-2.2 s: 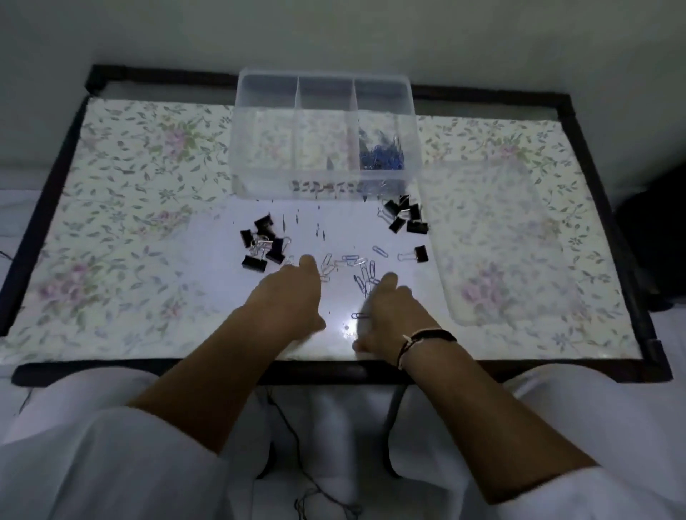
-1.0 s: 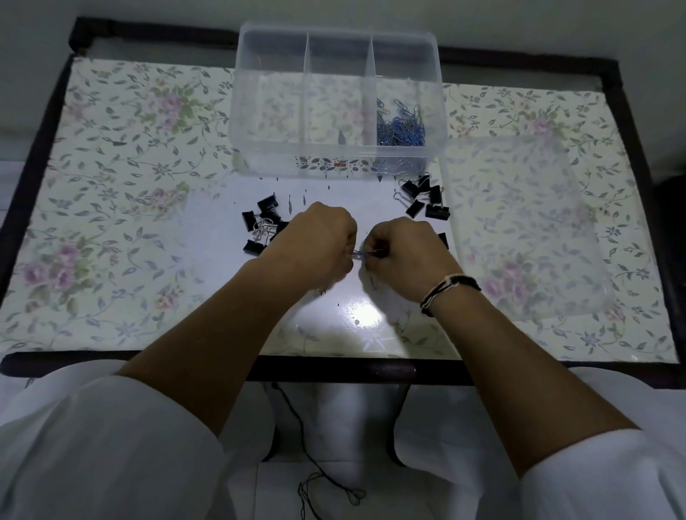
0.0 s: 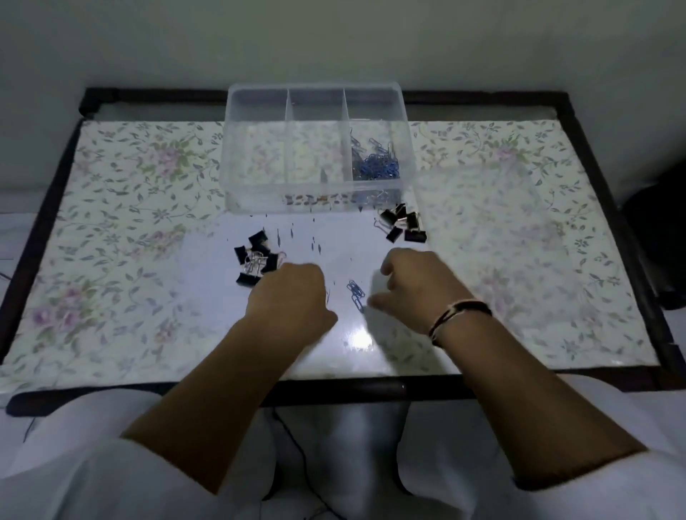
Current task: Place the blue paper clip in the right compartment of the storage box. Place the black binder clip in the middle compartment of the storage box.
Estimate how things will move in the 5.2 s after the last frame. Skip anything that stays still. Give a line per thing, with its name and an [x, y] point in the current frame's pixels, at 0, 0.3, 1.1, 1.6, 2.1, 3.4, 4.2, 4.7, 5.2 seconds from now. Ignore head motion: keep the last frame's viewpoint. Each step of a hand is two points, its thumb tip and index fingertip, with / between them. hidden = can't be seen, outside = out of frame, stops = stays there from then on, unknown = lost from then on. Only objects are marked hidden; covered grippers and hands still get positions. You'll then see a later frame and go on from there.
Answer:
small bunch of blue paper clips: [357, 295] [353, 291] [360, 243] [375, 166] hidden hidden hidden hidden hidden
bunch of black binder clips: [401, 223] [401, 223] [401, 223] [401, 223] [392, 217] [393, 227] [409, 209] [387, 222] [400, 206]
left hand: [335, 310]/[313, 300] [323, 295]/[317, 291] [340, 269]/[331, 261] [338, 235]/[330, 231] [310, 304]/[306, 285] [289, 268]/[265, 258] [274, 243]/[256, 236] [251, 226]/[231, 233] [264, 274]/[265, 251]
right hand: [370, 300]/[383, 279] [357, 294]/[357, 285] [359, 252]/[369, 260] [395, 187]/[394, 186] [403, 235]/[396, 241] [386, 213]/[382, 223] [395, 204]/[406, 213] [380, 226]/[375, 216] [399, 187]/[381, 197]

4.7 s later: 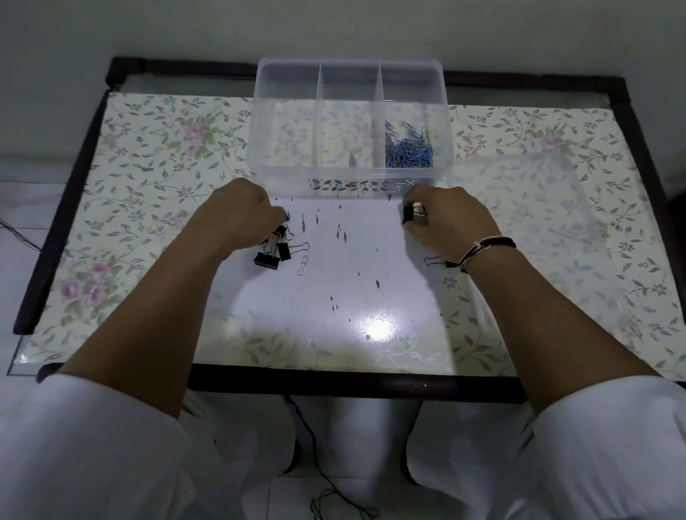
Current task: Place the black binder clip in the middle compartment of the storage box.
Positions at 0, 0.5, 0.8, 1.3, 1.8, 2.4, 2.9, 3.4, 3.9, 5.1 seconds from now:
bunch of black binder clips: [273, 236] [283, 239] [286, 240] [289, 235] [296, 211] [288, 193] [251, 219] hidden hidden [349, 153]
bunch of black binder clips: [416, 212] [434, 196] [465, 191] [447, 210] [465, 195] [442, 205] [434, 212] [425, 212] [407, 212] [365, 152]
black binder clip: hidden hidden hidden hidden [271, 271] [271, 271] [271, 271] [273, 283] [276, 294] hidden
left hand: [278, 209]/[258, 217] [288, 260]/[290, 236] [275, 248]/[293, 232] [277, 243]/[286, 229] [295, 216]/[295, 193] [310, 177]/[299, 177] [250, 221]/[267, 219] [301, 268]/[249, 279] [302, 283]/[257, 284] [359, 126]/[346, 138]
right hand: [411, 217]/[406, 206] [439, 176]/[417, 186] [435, 202]/[448, 205] [430, 231]/[443, 228] [457, 195]/[459, 194] [426, 186]/[417, 193] [413, 193]/[403, 202] [408, 197]/[402, 208] [389, 197]/[383, 205] [384, 118]/[379, 120]

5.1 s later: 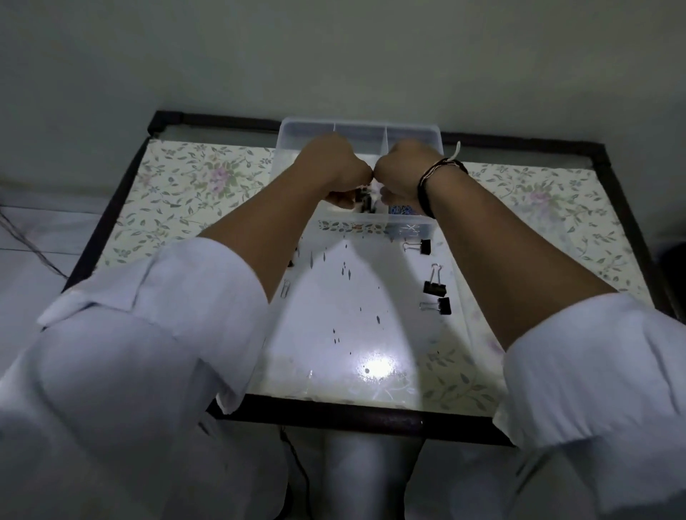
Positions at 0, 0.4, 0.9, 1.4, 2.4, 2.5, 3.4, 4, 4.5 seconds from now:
bunch of black binder clips: [370, 199] [354, 185] stops
black binder clip: [424, 247] [424, 247] [424, 247] [423, 248] [421, 251] [420, 255] [418, 266] [417, 276] [452, 275]
black binder clip: [286, 261] [286, 261] [286, 261] [286, 261] [286, 261] [286, 261] [286, 261] [276, 253] [266, 246]
left hand: [365, 179]/[354, 188] [277, 264]/[262, 263] [285, 283]/[279, 268] [290, 282]/[289, 262] [307, 204]/[297, 203] [280, 234]/[268, 230] [244, 241]/[249, 240] [295, 254]/[258, 257] [258, 233]/[264, 248]
right hand: [387, 173]/[383, 174] [427, 280]/[418, 290] [425, 271]/[423, 267] [413, 272]/[416, 275] [435, 260]/[429, 247] [428, 258]/[426, 251] [424, 295]/[444, 286] [411, 265]/[416, 278] [424, 302]/[462, 298]

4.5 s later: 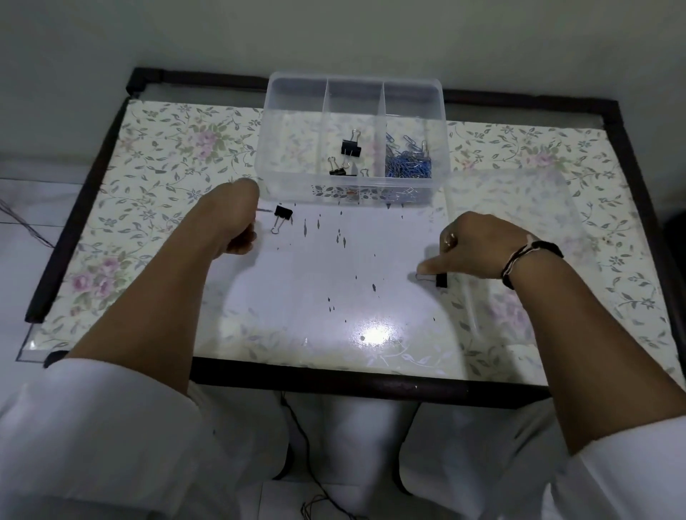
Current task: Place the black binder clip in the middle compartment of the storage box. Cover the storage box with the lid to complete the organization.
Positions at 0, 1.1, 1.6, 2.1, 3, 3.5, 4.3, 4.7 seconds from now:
clear three-compartment storage box: [352, 139] [352, 139] [352, 139] [352, 139] [348, 143] [335, 221] [340, 234] [340, 234]
translucent plastic lid: [534, 247] [534, 247] [534, 247] [534, 247] [534, 247] [534, 247] [369, 159] [342, 191]
black binder clip: [441, 280] [418, 222] [366, 143] hidden hidden hidden hidden hidden
black binder clip: hidden [413, 215] [362, 141] hidden hidden hidden hidden hidden
black binder clip: [450, 240] [422, 226] hidden hidden hidden hidden hidden hidden
black binder clip: [283, 213] [283, 213] [283, 213] [360, 228] hidden hidden hidden hidden
black binder clip: [255, 211] hidden [341, 145] hidden hidden hidden hidden hidden
left hand: [247, 199]/[253, 214] [301, 214]/[279, 219] [338, 120]/[344, 116] [312, 129]/[316, 123] [243, 152]/[245, 132] [226, 217]/[214, 189] [272, 113]/[303, 155] [245, 191]/[237, 156]
right hand: [421, 269]/[460, 264] [416, 197]/[395, 209] [368, 132]/[365, 125] [349, 233]/[363, 224] [450, 157]/[446, 168] [447, 224]/[450, 244] [429, 238]/[439, 241] [444, 205]/[450, 216]

